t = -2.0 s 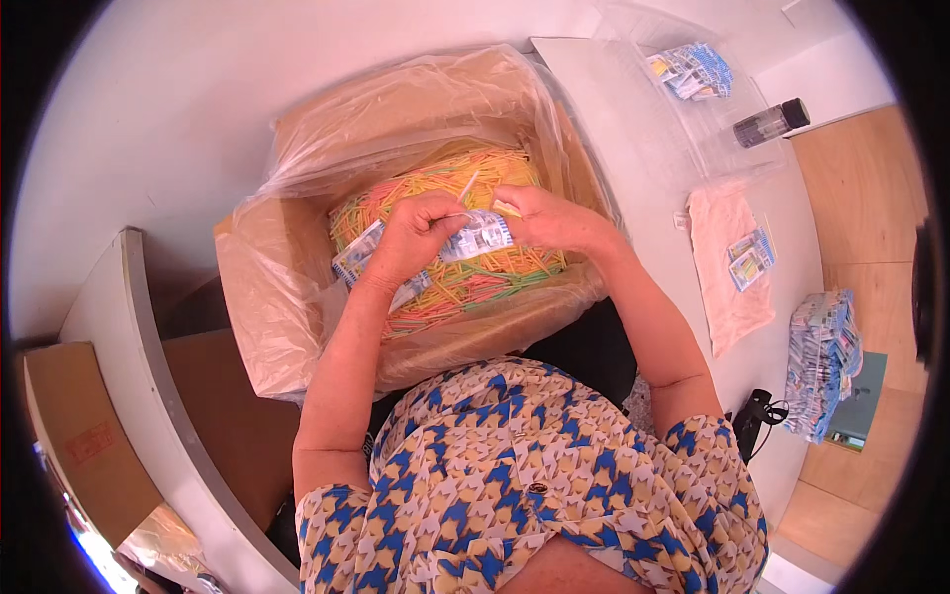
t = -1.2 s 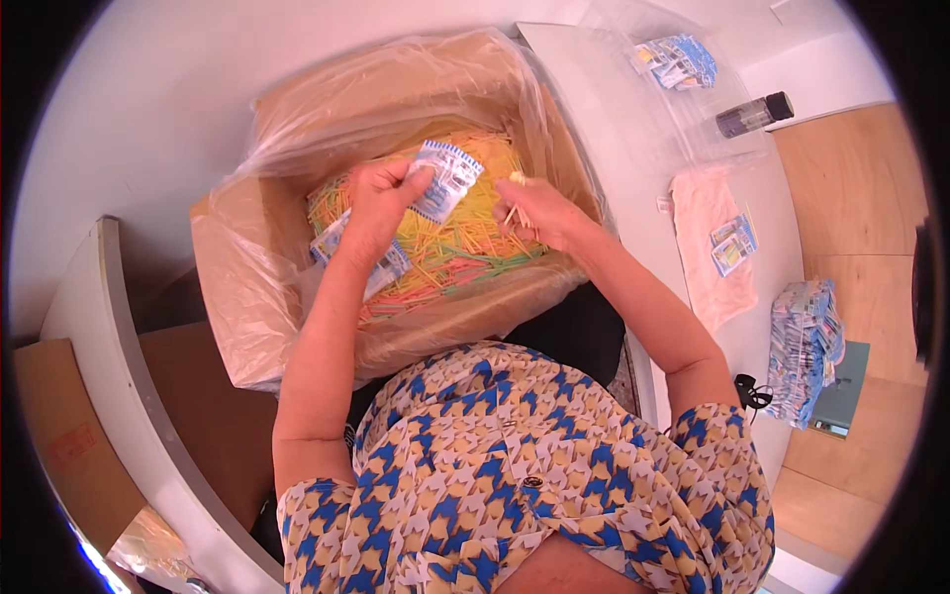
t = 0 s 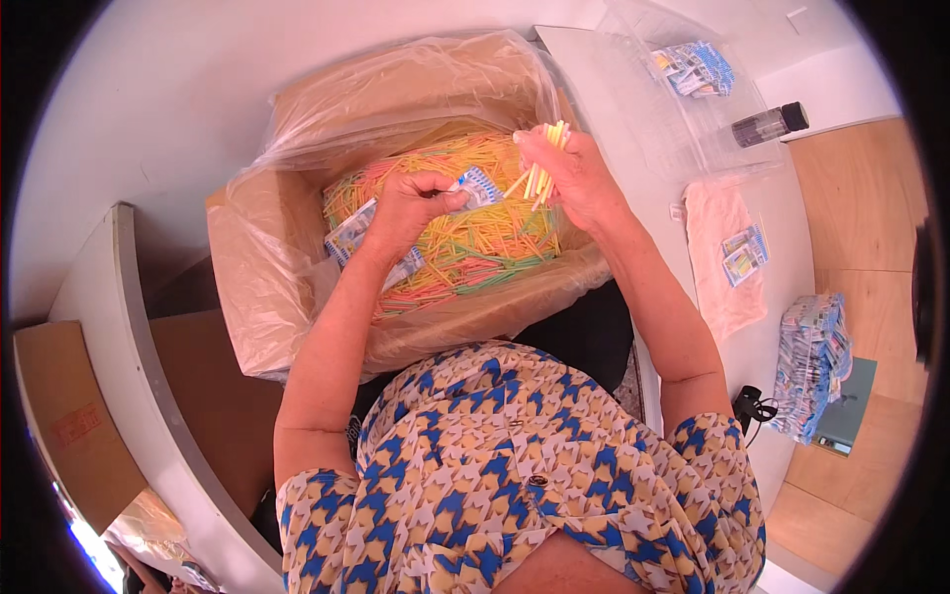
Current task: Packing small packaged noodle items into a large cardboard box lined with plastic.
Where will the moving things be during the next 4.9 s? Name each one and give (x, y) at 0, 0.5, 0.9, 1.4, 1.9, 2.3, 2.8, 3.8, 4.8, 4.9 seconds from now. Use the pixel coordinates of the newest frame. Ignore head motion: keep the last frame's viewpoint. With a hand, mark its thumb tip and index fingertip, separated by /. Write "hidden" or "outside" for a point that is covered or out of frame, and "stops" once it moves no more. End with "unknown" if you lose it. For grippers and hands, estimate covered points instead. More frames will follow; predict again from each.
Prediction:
blue and white snack pouch: (475, 190) (484, 196) (479, 189) (493, 189) (452, 201) (503, 197) (549, 196) (750, 254) (741, 255) (741, 255)
bunch of yellow noodle sticks: (545, 163) (501, 151) (501, 160) hidden hidden hidden hidden hidden hidden hidden
left hand: (462, 198)/(464, 191) (473, 206)/(478, 197) (470, 193)/(478, 193) (467, 197)/(476, 198) (441, 202)/(442, 214) (482, 190)/(496, 187) (530, 188)/(541, 193) (394, 228)/(383, 206) (358, 217)/(359, 212) (370, 214)/(370, 204)
right hand: (524, 139)/(533, 163) (477, 153)/(503, 168) (487, 131)/(474, 143) (483, 194)/(483, 156) (525, 179)/(522, 176) (591, 151)/(567, 139) (659, 166)/(642, 149) (751, 257)/(752, 250) (547, 200)/(543, 190) (486, 212)/(481, 202)

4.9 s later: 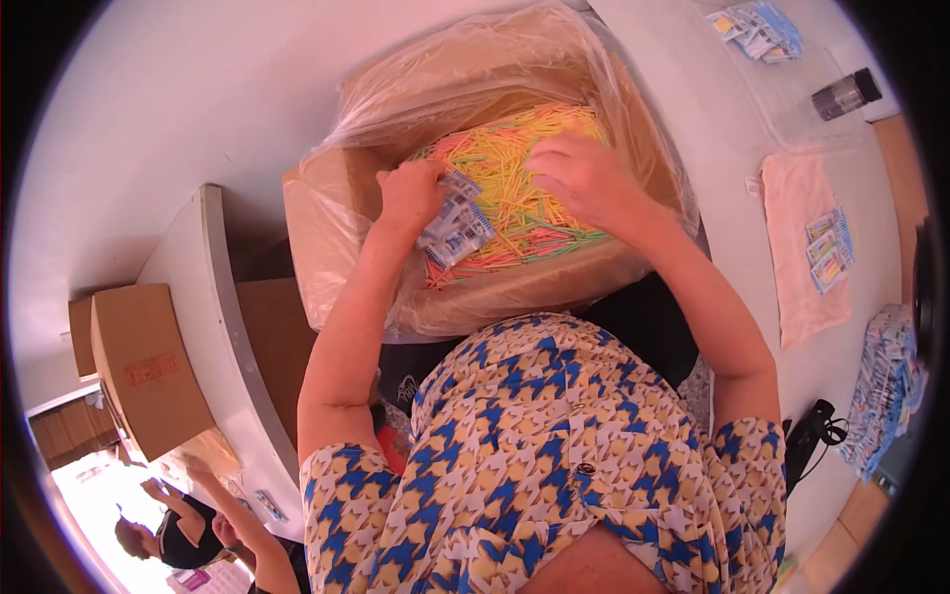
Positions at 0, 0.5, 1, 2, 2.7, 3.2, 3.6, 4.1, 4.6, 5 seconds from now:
blue and white snack pouch: (454, 195) (493, 162) (465, 115) (454, 120) (454, 125) (530, 200) (522, 180) (483, 149) (441, 119) (443, 120)
bunch of yellow noodle sticks: hidden hidden hidden (569, 148) (536, 125) (539, 122) (537, 130) (536, 138) (556, 119) (532, 137)
left hand: (443, 187)/(443, 177) (481, 151)/(486, 151) (455, 120)/(459, 118) (446, 124)/(455, 117) (448, 127)/(458, 122) (521, 204)/(527, 202) (518, 179)/(528, 174) unknown
right hand: (544, 181)/(538, 170) (486, 153)/(499, 141) (551, 174)/(552, 161) (564, 156)/(569, 156) (519, 116)/(517, 117) (520, 124)/(513, 131) (535, 180)/(528, 183) (515, 133)/(516, 133) (534, 126)/(550, 131) (521, 147)/(542, 145)

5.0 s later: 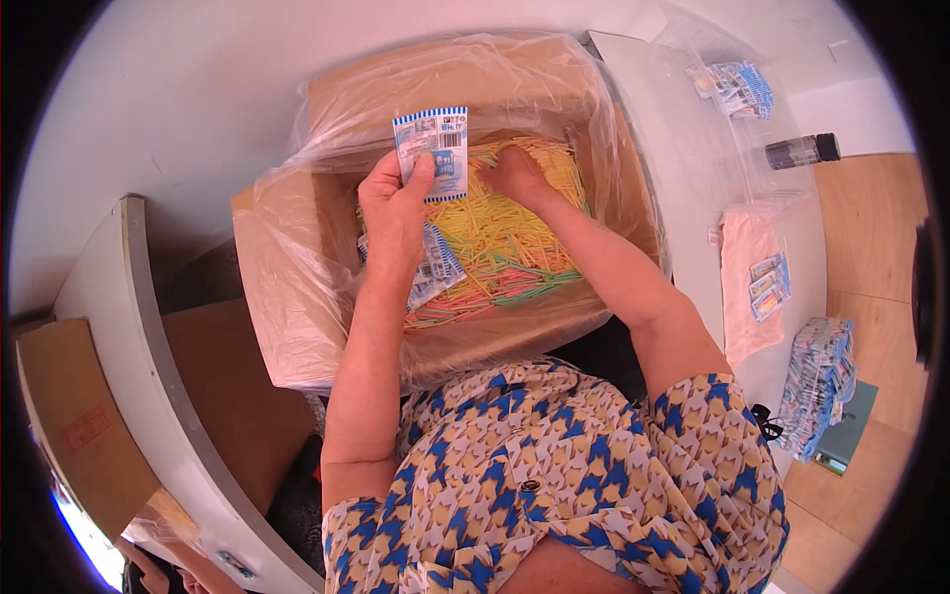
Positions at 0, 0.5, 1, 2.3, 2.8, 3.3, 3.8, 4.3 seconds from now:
blue and white snack pouch: (432, 153) (431, 155) (433, 153) (513, 212) (527, 248) (524, 247) (513, 213) (527, 222)
bunch of yellow noodle sticks: (491, 163) (506, 165) (513, 160) (584, 159) (529, 194) (523, 194) (580, 189) (553, 196)
left hand: (431, 158)/(435, 146) (428, 157)/(433, 146) (431, 156)/(438, 145) (502, 213)/(513, 203) (519, 241)/(528, 236) (513, 242)/(520, 234) (498, 213)/(504, 209) (509, 227)/(518, 216)
right hand: (481, 173)/(500, 172) (489, 160)/(486, 174) (491, 148)/(515, 175) (560, 146)/(570, 186) (500, 207)/(488, 167) (500, 195)/(517, 182) (574, 152)/(582, 170) (538, 162)/(558, 173)

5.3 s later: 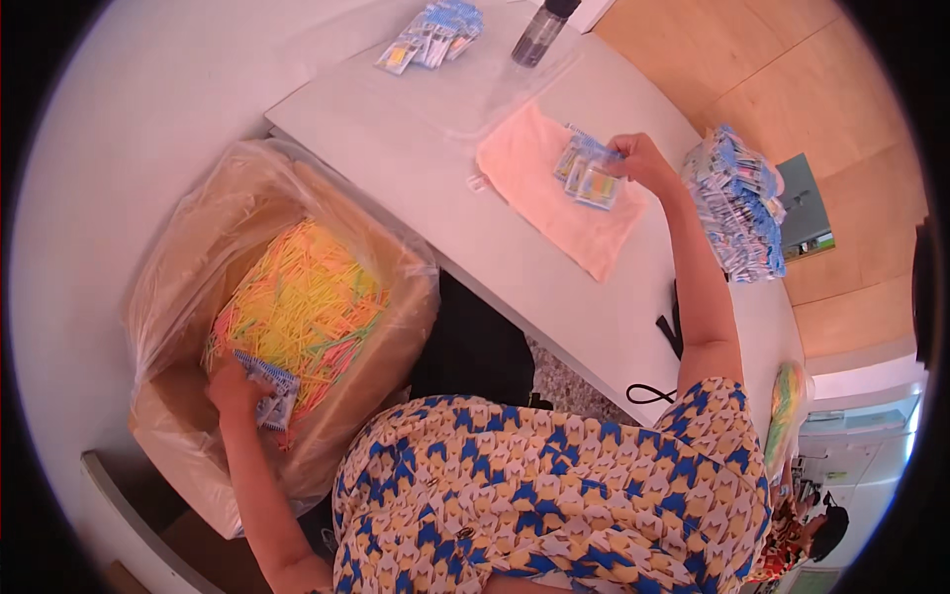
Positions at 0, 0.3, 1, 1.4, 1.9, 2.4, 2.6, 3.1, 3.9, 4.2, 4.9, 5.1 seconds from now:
blue and white snack pouch: hidden hidden (259, 353) (280, 335) (279, 329) (280, 330) (281, 333) (287, 324) (300, 328) (289, 329) (316, 337) (318, 333)
bunch of yellow noodle sticks: hidden hidden hidden hidden hidden (286, 262) (278, 262) (265, 261) (288, 271) (299, 275) (310, 296) (300, 289)
left hand: (259, 385)/(229, 346) (264, 372)/(250, 350) (231, 344)/(235, 346) (269, 334)/(268, 337) (265, 331)/(264, 330) (267, 332)/(266, 326) (268, 334)/(267, 331) (268, 328)/(269, 326) (287, 324)/(289, 320) (280, 328)/(283, 326) (301, 340)/(300, 331) (305, 336)/(305, 329)
right hand: (605, 166)/(609, 162) (621, 150)/(627, 133) (281, 318)/(268, 300) (301, 283)/(295, 278) (300, 251)/(290, 244) (284, 272)/(291, 276) (266, 260)/(271, 271) (260, 272)/(271, 282) (309, 321)/(302, 304) (294, 298)/(308, 289) (316, 292)/(323, 279) (306, 289)/(308, 274)

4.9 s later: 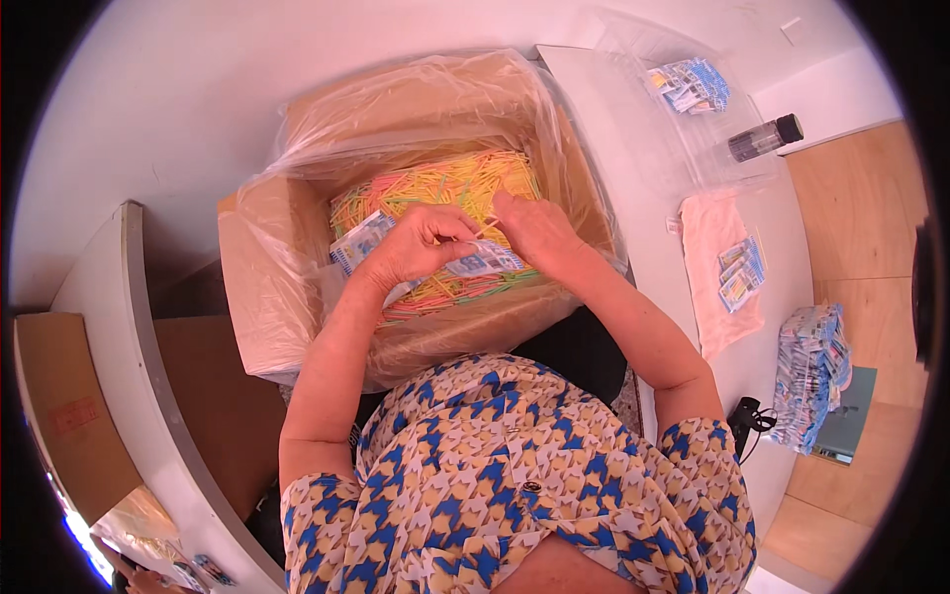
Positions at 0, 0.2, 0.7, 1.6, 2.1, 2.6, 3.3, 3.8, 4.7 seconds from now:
blue and white snack pouch: (484, 257) (482, 254) (484, 237) (487, 265) (480, 264) (480, 225) (486, 235) (624, 203) (728, 278)
bunch of yellow noodle sticks: (491, 220) (488, 209) (510, 181) (495, 197) (490, 201) (539, 211) (507, 199) hidden hidden
left hand: (468, 250)/(473, 243) (468, 249)/(473, 243) (472, 232)/(474, 231) (485, 251)/(490, 249) (482, 248)/(483, 245) (468, 227)/(472, 224) (473, 237)/(481, 229) (443, 237)/(445, 225) (368, 266)/(354, 223)
right hand: (499, 220)/(512, 215) (494, 213)/(502, 202) (498, 172)/(492, 194) (475, 198)/(453, 187) (459, 201)/(473, 198) (522, 176)/(534, 188) (484, 196)/(499, 193) (619, 196)/(615, 181) (739, 233)/(745, 218)

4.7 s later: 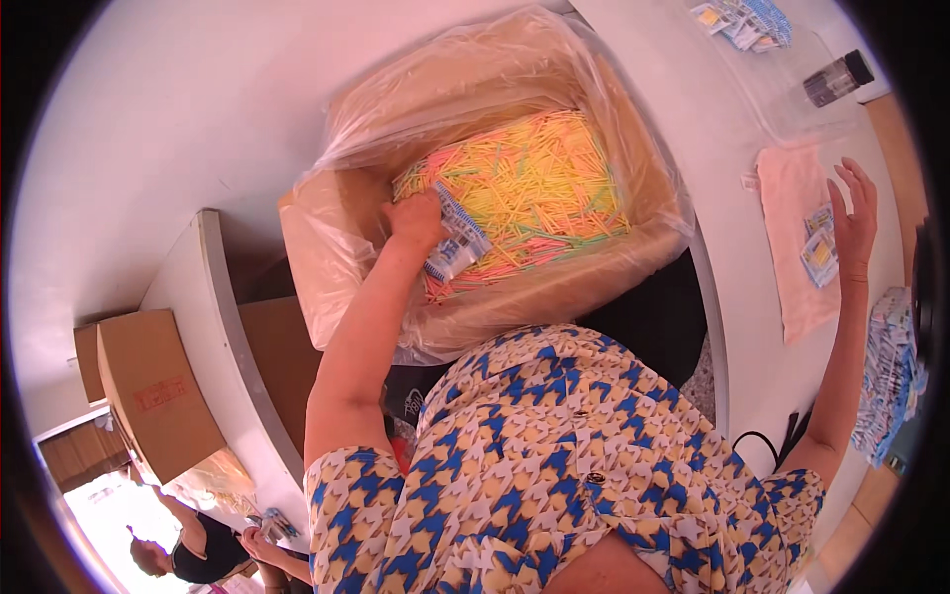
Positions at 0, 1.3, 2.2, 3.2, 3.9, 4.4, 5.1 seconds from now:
blue and white snack pouch: (451, 223) (502, 118) (471, 115) (569, 199) (572, 215) (566, 219) (515, 157)
bunch of yellow noodle sticks: hidden hidden hidden (558, 139) (558, 140) (537, 147) hidden
left hand: (445, 239)/(426, 199) (488, 123)/(498, 120) (470, 124)/(471, 113) (559, 208)/(570, 194) (559, 208)/(562, 197) (558, 207)/(563, 197) (519, 161)/(525, 146)
right hand: (837, 185)/(841, 165) (491, 94)/(507, 100) (617, 166)/(620, 159) (544, 161)/(551, 164) (564, 119)/(543, 131) (533, 158)/(515, 169) (540, 163)/(536, 180)

